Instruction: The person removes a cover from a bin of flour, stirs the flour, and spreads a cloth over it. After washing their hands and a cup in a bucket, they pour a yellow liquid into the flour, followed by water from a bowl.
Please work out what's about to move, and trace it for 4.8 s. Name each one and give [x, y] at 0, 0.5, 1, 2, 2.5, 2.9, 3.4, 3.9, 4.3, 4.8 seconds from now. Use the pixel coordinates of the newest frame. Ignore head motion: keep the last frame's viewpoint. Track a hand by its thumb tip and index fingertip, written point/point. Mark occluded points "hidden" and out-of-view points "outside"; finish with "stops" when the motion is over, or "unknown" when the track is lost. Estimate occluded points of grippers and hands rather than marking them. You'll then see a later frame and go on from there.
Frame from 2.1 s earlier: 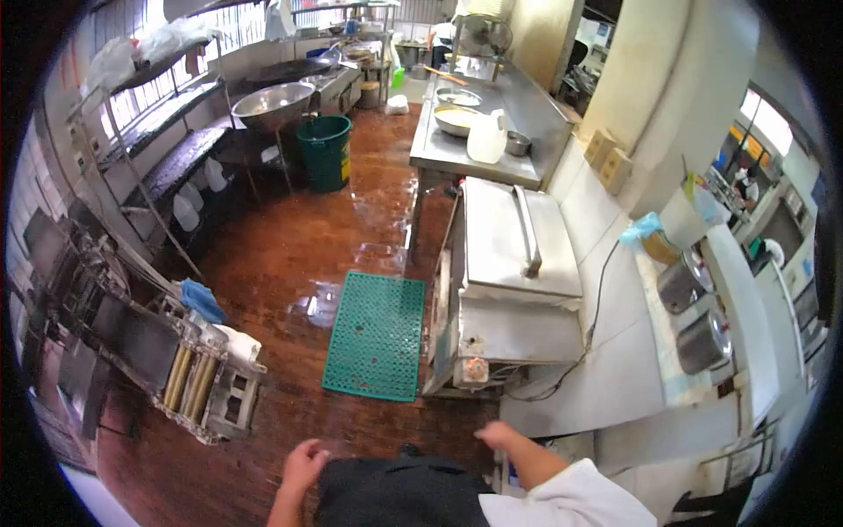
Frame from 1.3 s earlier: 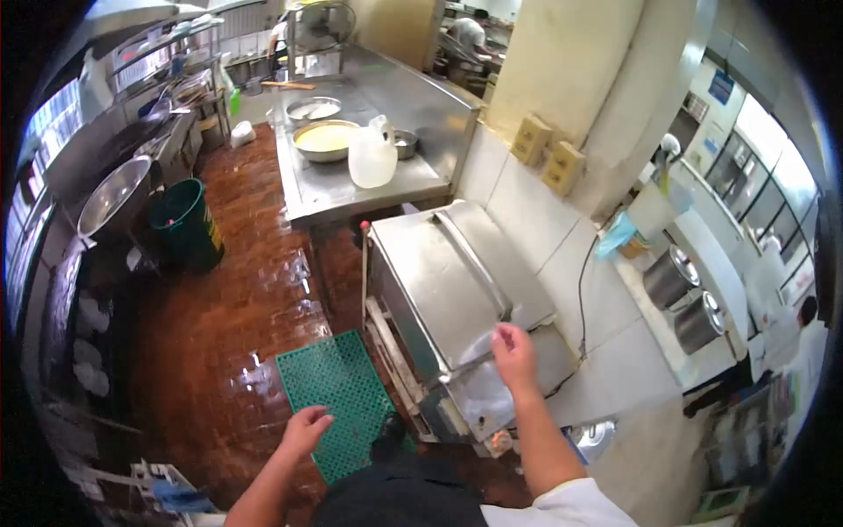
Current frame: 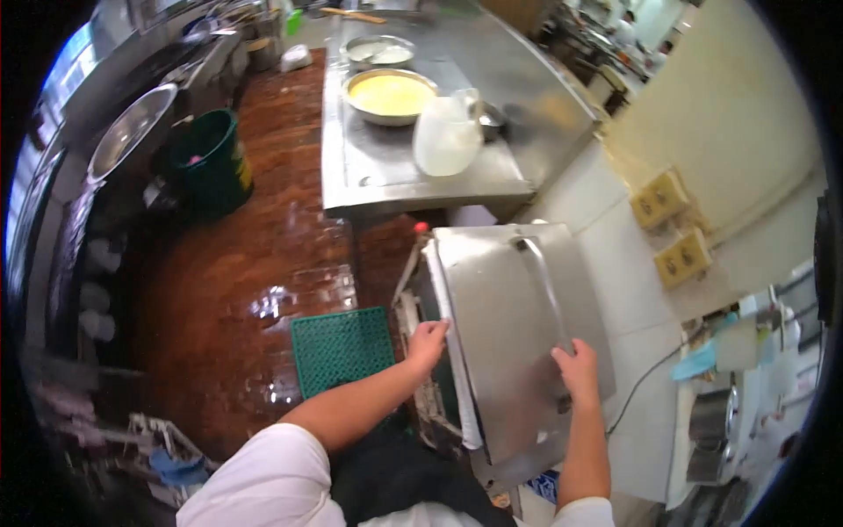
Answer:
steel lid with long handle: [520, 329] [428, 322] [193, 460] outside outside outside hidden hidden hidden hidden
white printed cloth: [461, 382] [461, 382] [461, 382] [461, 382] [461, 382] [461, 382] [461, 382] [540, 322] [523, 320] [442, 225]
left hand: [446, 318]/[445, 325] [326, 438]/[320, 448] outside/[281, 525] outside outside outside/[244, 521] [342, 362]/[342, 356] [443, 229]/[432, 222] [441, 235]/[435, 237] [396, 238]/[399, 238]
right hand: [557, 350]/[563, 347] [485, 345]/[489, 338] [212, 466]/[214, 453] outside outside [306, 490]/[317, 469] [606, 389]/[611, 390] [601, 381]/[601, 382] [615, 384]/[611, 384] [539, 303]/[515, 283]

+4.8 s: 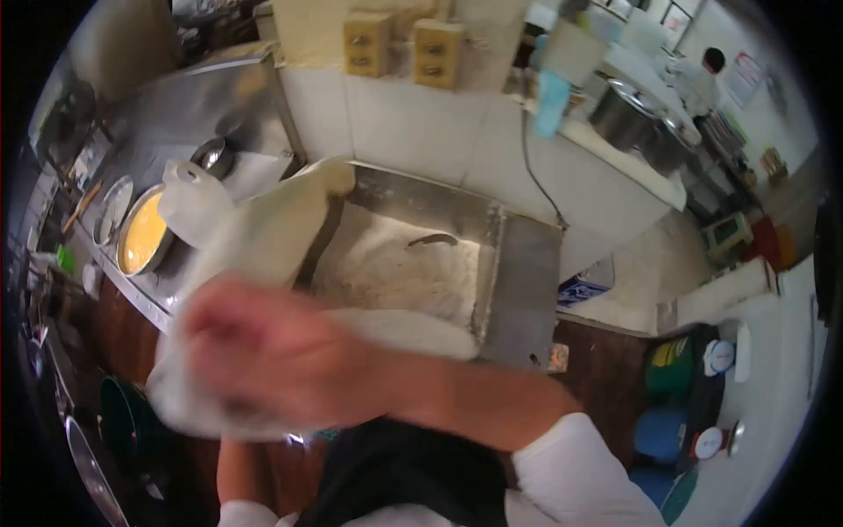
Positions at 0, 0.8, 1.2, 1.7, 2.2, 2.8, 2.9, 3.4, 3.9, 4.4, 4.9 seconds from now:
white printed cloth: [257, 270] [246, 450] [208, 477] [235, 489] [234, 452] hidden hidden hidden hidden hidden hidden
left hand: [241, 323]/[245, 319] [225, 490]/[222, 477] [170, 513]/[169, 500] outside/[203, 511] unknown
right hand: [202, 359]/[192, 356] outside [126, 504]/[122, 500] [189, 508]/[188, 515] [177, 517]/[177, 514] [370, 250]/[373, 251] [378, 213]/[380, 215] [376, 220]/[378, 224] [374, 227]/[376, 226] [368, 219]/[373, 219] [342, 187]/[344, 194]

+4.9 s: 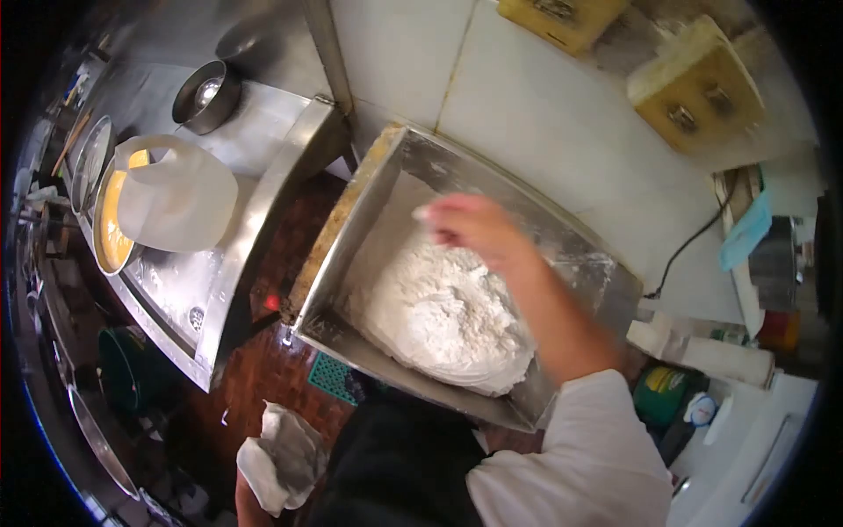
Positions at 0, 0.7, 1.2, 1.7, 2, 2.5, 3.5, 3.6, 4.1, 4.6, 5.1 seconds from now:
white printed cloth: hidden hidden hidden [282, 475] [282, 474] [291, 508] hidden hidden hidden hidden hidden
right hand: [425, 212]/[422, 214] [187, 432]/[186, 425] [494, 309]/[493, 307] [481, 308]/[480, 304] [494, 290]/[496, 287] [247, 428]/[252, 420] [222, 453]/[218, 433] [250, 455]/[250, 434] [503, 425]/[495, 411] [570, 323]/[571, 311] [548, 262]/[545, 255]

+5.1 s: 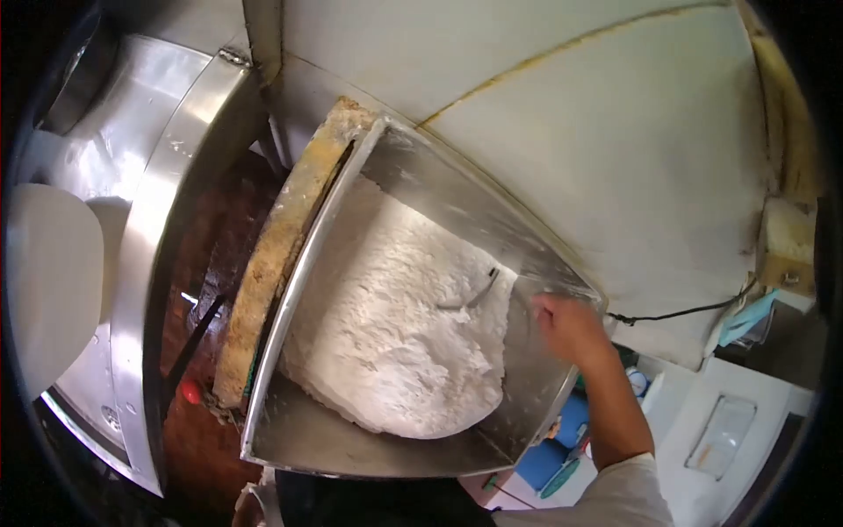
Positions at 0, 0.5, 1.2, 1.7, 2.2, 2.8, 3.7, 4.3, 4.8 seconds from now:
right hand: [545, 310]/[538, 298] [537, 303]/[533, 294] [520, 286]/[517, 279] [520, 291]/[518, 284] [516, 313]/[506, 287] [517, 284]/[511, 275] [462, 246]/[474, 255] [460, 239]/[477, 244] [459, 230]/[471, 240]

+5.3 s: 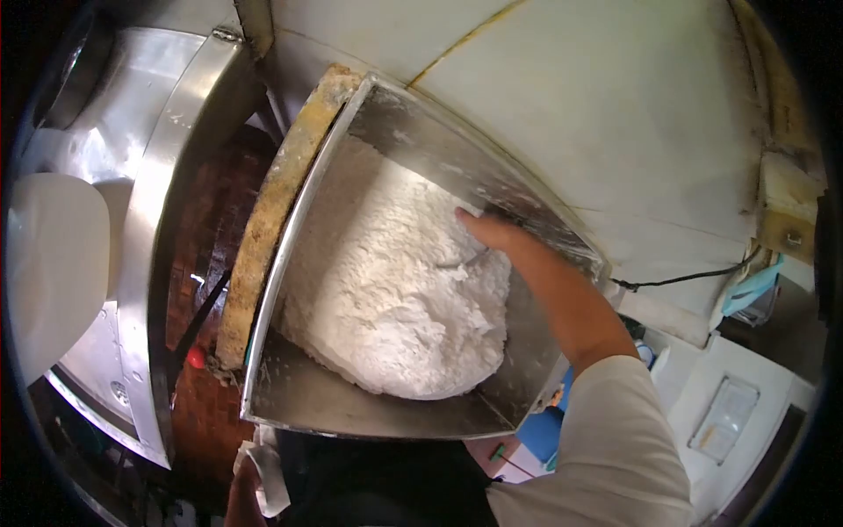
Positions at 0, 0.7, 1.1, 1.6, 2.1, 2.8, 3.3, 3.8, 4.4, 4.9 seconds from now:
right hand: [457, 205]/[478, 213] [466, 225]/[484, 226] [457, 229]/[467, 234] [469, 237]/[472, 229] [487, 230]/[491, 228] [506, 262]/[509, 253] [547, 267]/[546, 264] [512, 241]/[509, 244] [514, 225]/[508, 230] [508, 229]/[504, 230]

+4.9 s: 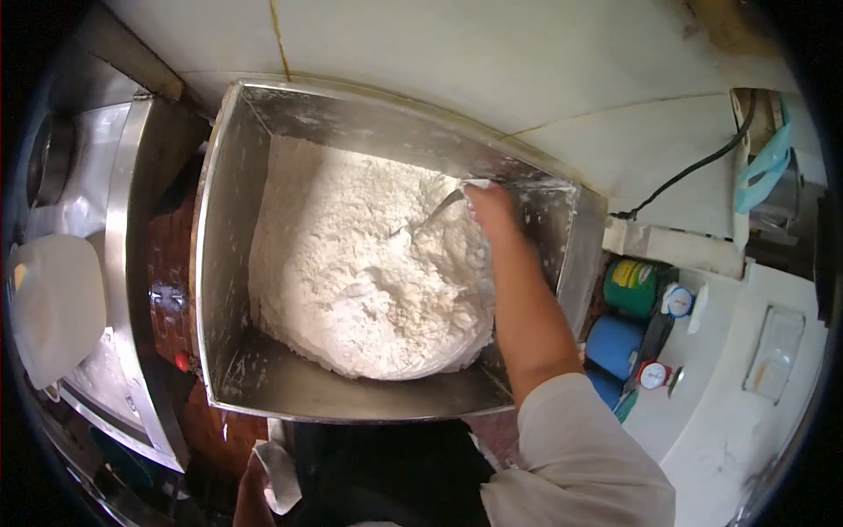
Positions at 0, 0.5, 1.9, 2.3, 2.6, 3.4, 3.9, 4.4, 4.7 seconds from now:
left hand: [272, 442]/[275, 446] [271, 439]/[273, 445] [275, 435]/[279, 437] [278, 437]/[282, 442] [281, 443]/[285, 448] [274, 439]/[279, 442] [278, 440]/[280, 444] [275, 438]/[279, 443] [297, 457]/[297, 457]
right hand: [467, 183]/[466, 185] [455, 180]/[459, 184] [449, 198]/[457, 197] [442, 187]/[447, 187] [429, 184]/[426, 176] [374, 168]/[372, 171] [378, 176]/[389, 171] [381, 196]/[382, 197] [364, 276]/[357, 263]

